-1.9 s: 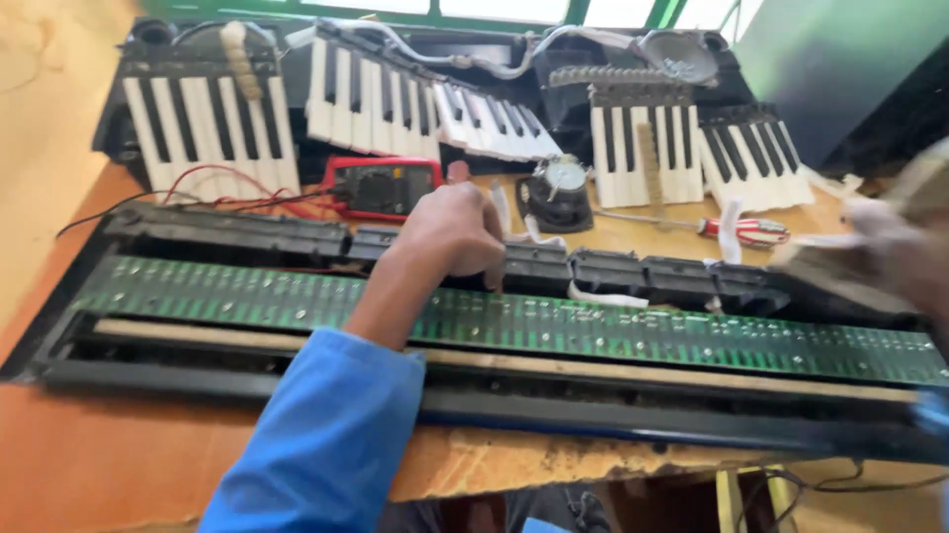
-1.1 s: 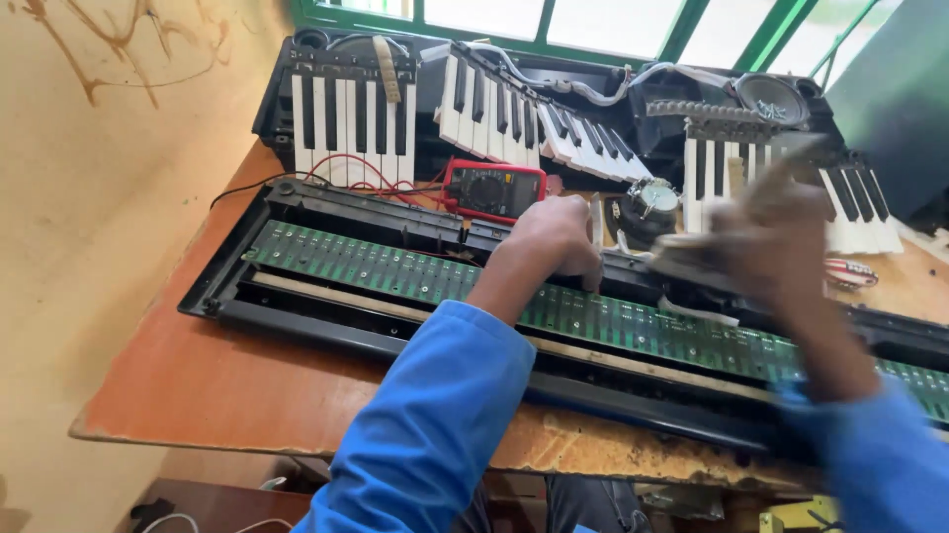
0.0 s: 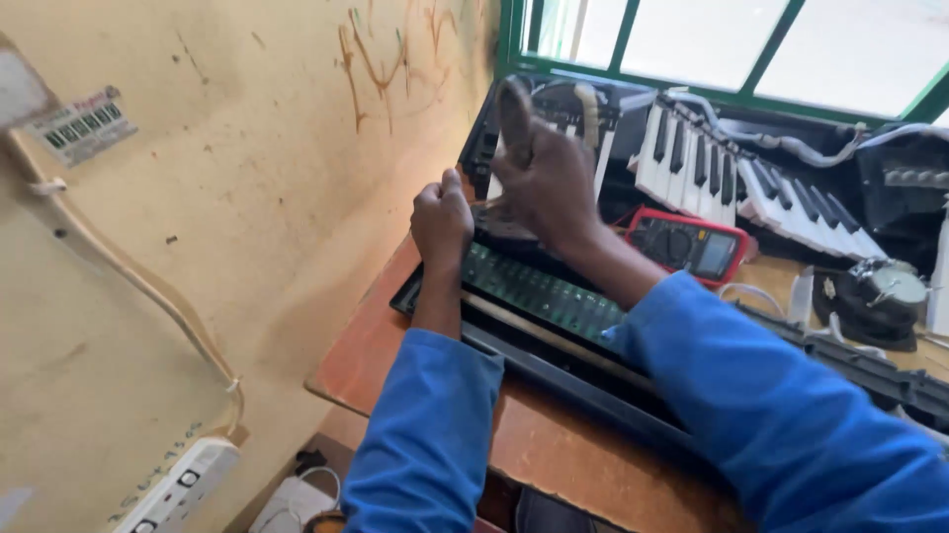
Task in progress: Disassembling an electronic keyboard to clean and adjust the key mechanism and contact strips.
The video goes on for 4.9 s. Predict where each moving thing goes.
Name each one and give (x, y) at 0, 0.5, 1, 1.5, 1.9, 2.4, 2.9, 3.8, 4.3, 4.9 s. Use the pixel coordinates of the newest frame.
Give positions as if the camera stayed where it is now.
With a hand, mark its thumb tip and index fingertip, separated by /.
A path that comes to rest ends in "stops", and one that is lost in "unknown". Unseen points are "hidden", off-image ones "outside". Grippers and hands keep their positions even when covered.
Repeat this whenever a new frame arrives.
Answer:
wooden-handled paintbrush: (512, 170) (468, 148) (468, 146) (466, 153) (566, 292) (552, 288) outside outside outside outside
keyboard chassis with green circuit board: (652, 370) (562, 336) (540, 320) (689, 389) (689, 389) (689, 389) (689, 389) (833, 469) (810, 464) (744, 415)
left hand: (447, 170)/(454, 187) (432, 168)/(455, 182) (415, 151)/(451, 193) (369, 161)/(408, 195) (346, 186)/(402, 189) (361, 175)/(414, 188) (376, 178)/(413, 196) (482, 230)/(459, 226) (433, 243)/(410, 249) outside
right hand: (503, 155)/(523, 165) (470, 130)/(493, 151) (461, 125)/(469, 136) (472, 144)/(492, 164) (585, 272)/(606, 295) (545, 283)/(561, 293) outside outside outside outside

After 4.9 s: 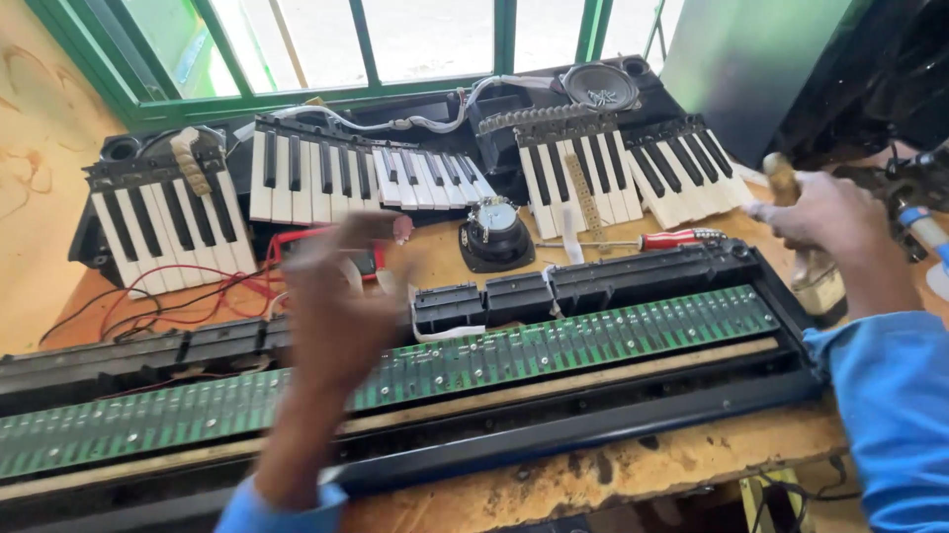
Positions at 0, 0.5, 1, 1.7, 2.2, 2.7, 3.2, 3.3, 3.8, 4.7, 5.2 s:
wooden-handled paintbrush: (805, 244) (752, 190) stops
section of black and white keys: (687, 173) (687, 173) (682, 178) (751, 81) (789, 28) (577, 171) (538, 225) (544, 225) (527, 215) (554, 229) (570, 231)
single white piano key: (756, 178) (756, 178) (756, 178) (756, 178) (756, 178) (756, 178) (756, 178) (756, 178) (747, 186) (711, 161) (689, 202)
left hand: (373, 245)/(366, 225) (571, 269)/(563, 258) (561, 276)/(560, 252) (562, 279)/(561, 261) (563, 277)/(559, 261) (556, 221)/(547, 201) (516, 216)/(520, 217) (521, 215)/(524, 213) (496, 206)/(500, 205) (512, 208)/(519, 213) (533, 211)/(540, 222)
right hand: (743, 201)/(782, 204) (712, 174)/(747, 176) (699, 135)/(713, 159) (825, 51)/(799, 56) (881, 16)/(856, 10) (674, 83)/(654, 111) (637, 126)/(624, 144) (674, 124)/(669, 135) (710, 176)/(697, 169) (680, 104)/(667, 95) (660, 138)/(639, 123)

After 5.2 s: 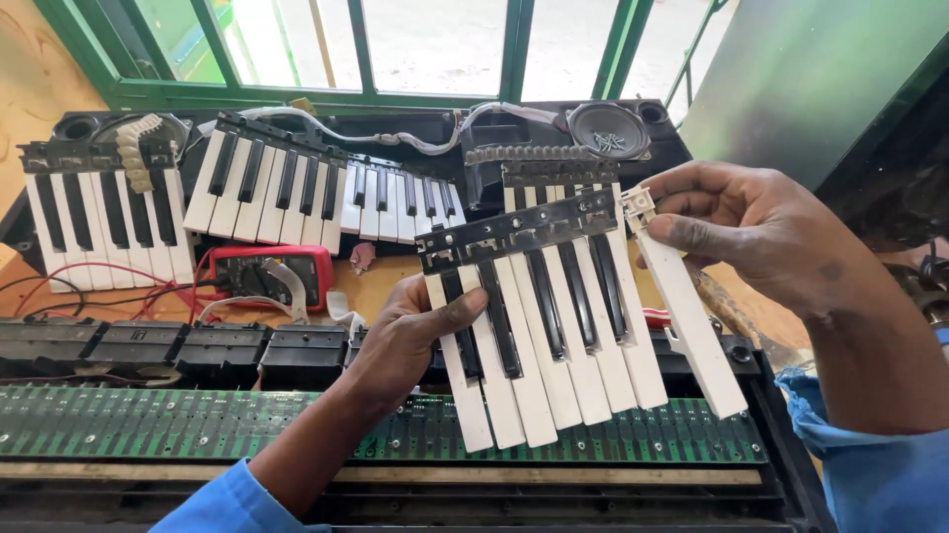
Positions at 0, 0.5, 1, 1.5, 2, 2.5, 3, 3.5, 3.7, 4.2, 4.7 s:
section of black and white keys: (537, 314) (542, 328) (545, 333) (541, 330) (542, 330) (537, 328) (541, 325) (537, 327) (538, 328) (536, 332) (539, 324)
single white piano key: (684, 303) (661, 301) (658, 300) (715, 305) (687, 323) (684, 314) (713, 310) (710, 286) (701, 300) (688, 300) (694, 313)
left hand: (485, 295)/(497, 304) (488, 312)/(506, 321) (490, 313)/(508, 315) (491, 310)/(499, 327) (490, 314)/(507, 321) (485, 311)/(507, 310) (484, 311)/(499, 320) (484, 312)/(504, 316) (486, 313)/(505, 314) (479, 318)/(502, 306) (482, 320)/(502, 315)
right hand: (656, 227)/(636, 199) (656, 223)/(683, 215) (639, 244)/(643, 238) (651, 200)/(657, 229) (659, 244)/(641, 240) (661, 234)/(650, 246) (664, 226)/(656, 218) (685, 200)/(665, 187) (666, 218)/(645, 203) (651, 228)/(634, 239) (646, 222)/(648, 233)

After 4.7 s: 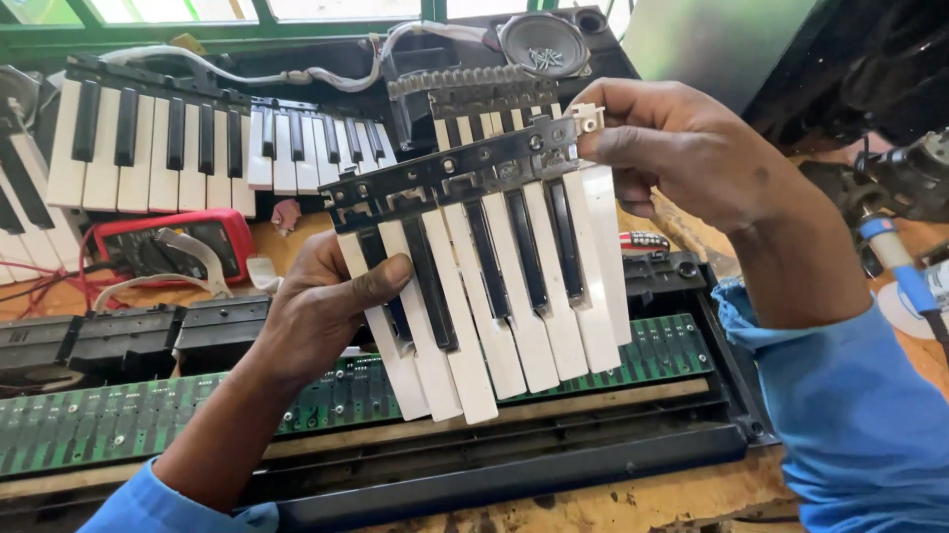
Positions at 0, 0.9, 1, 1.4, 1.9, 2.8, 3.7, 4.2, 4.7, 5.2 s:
section of black and white keys: (472, 266) (569, 327) (571, 331) (584, 349) (577, 356) (595, 365) stops
single white piano key: (605, 230) (699, 302) (700, 306) (699, 327) (695, 335) (703, 347) (705, 353) (701, 353) (700, 350) (698, 360)
left hand: (405, 271)/(431, 262) (500, 260)/(534, 282) (496, 260)/(519, 278) (514, 273)/(530, 297) (518, 279)/(452, 269) (538, 280)/(506, 250) (612, 429)/(512, 298) (592, 400)/(508, 314) (590, 401)/(508, 318) (585, 390)/(502, 310)
right hand: (578, 139)/(581, 153) (662, 216)/(667, 224) (660, 225)/(661, 220) (661, 243)/(654, 245) (654, 256)/(647, 259) (659, 274)/(641, 259) (668, 318)/(650, 254) (668, 301)/(653, 252) (674, 304)/(653, 254) (656, 288)/(648, 261)

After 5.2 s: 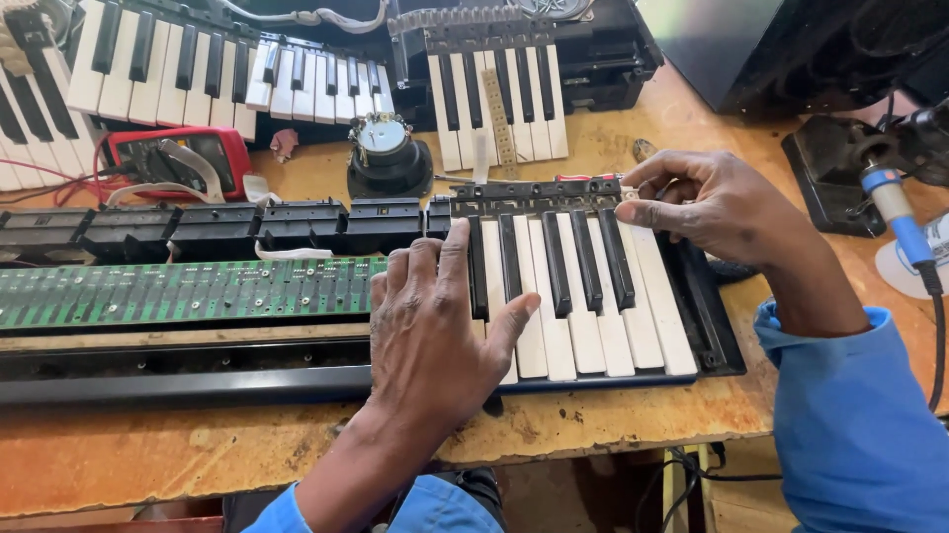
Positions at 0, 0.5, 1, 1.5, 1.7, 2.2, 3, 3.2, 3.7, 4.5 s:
section of black and white keys: (552, 284) (548, 281) (542, 279) (541, 281) (538, 278) (538, 274) (529, 274) (525, 270) (523, 270) (544, 280)
single white piano key: (658, 289) (659, 284) (648, 280) (644, 281) (640, 279) (637, 269) (633, 249) (614, 249) (625, 257) (670, 288)
left hand: (532, 298)/(458, 217) (523, 387)/(455, 231) (521, 386)/(460, 231) (521, 383)/(471, 249) (524, 376)/(473, 244) (564, 369)/(455, 227) (564, 396)/(472, 253) (523, 424)/(501, 325) (466, 376)/(435, 302) (442, 382)/(428, 297)
right hand: (619, 212)/(620, 193) (663, 268)/(657, 207) (621, 375)/(631, 286) (608, 368)/(633, 291) (609, 366)/(631, 288) (590, 360)/(637, 263) (591, 362)/(597, 280) (603, 351)/(606, 271) (604, 311)/(654, 234) (641, 265)/(663, 200)

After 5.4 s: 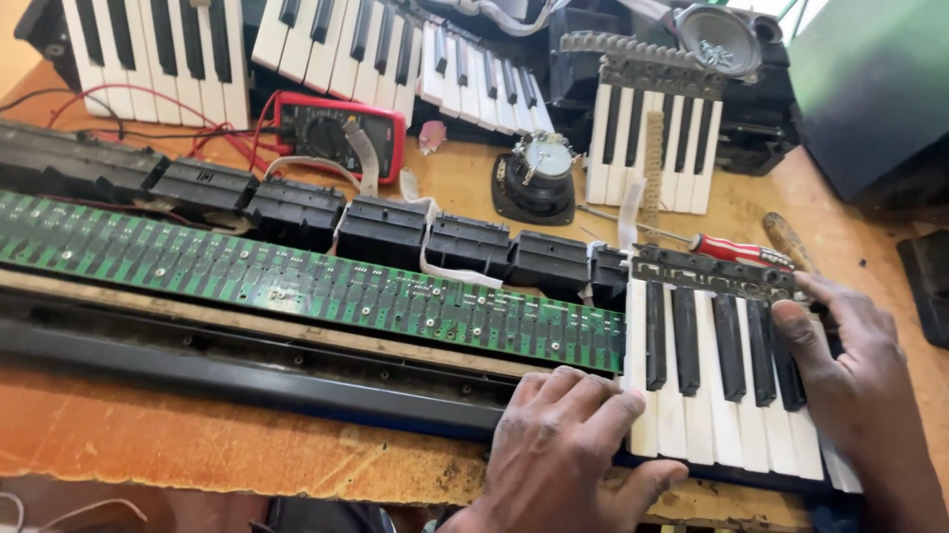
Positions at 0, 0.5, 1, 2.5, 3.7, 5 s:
single white piano key: (824, 429) (845, 398) stops
left hand: (681, 468)/(639, 403) (685, 321)/(652, 267) (673, 274)/(640, 250) (683, 257)/(662, 249) (694, 261)/(679, 220) (680, 265)/(663, 245)
right hand: (784, 309)/(798, 276) (829, 292)/(805, 261) (741, 287)/(723, 292) (778, 290)/(760, 276) (774, 291)/(742, 278) (768, 293)/(727, 283)

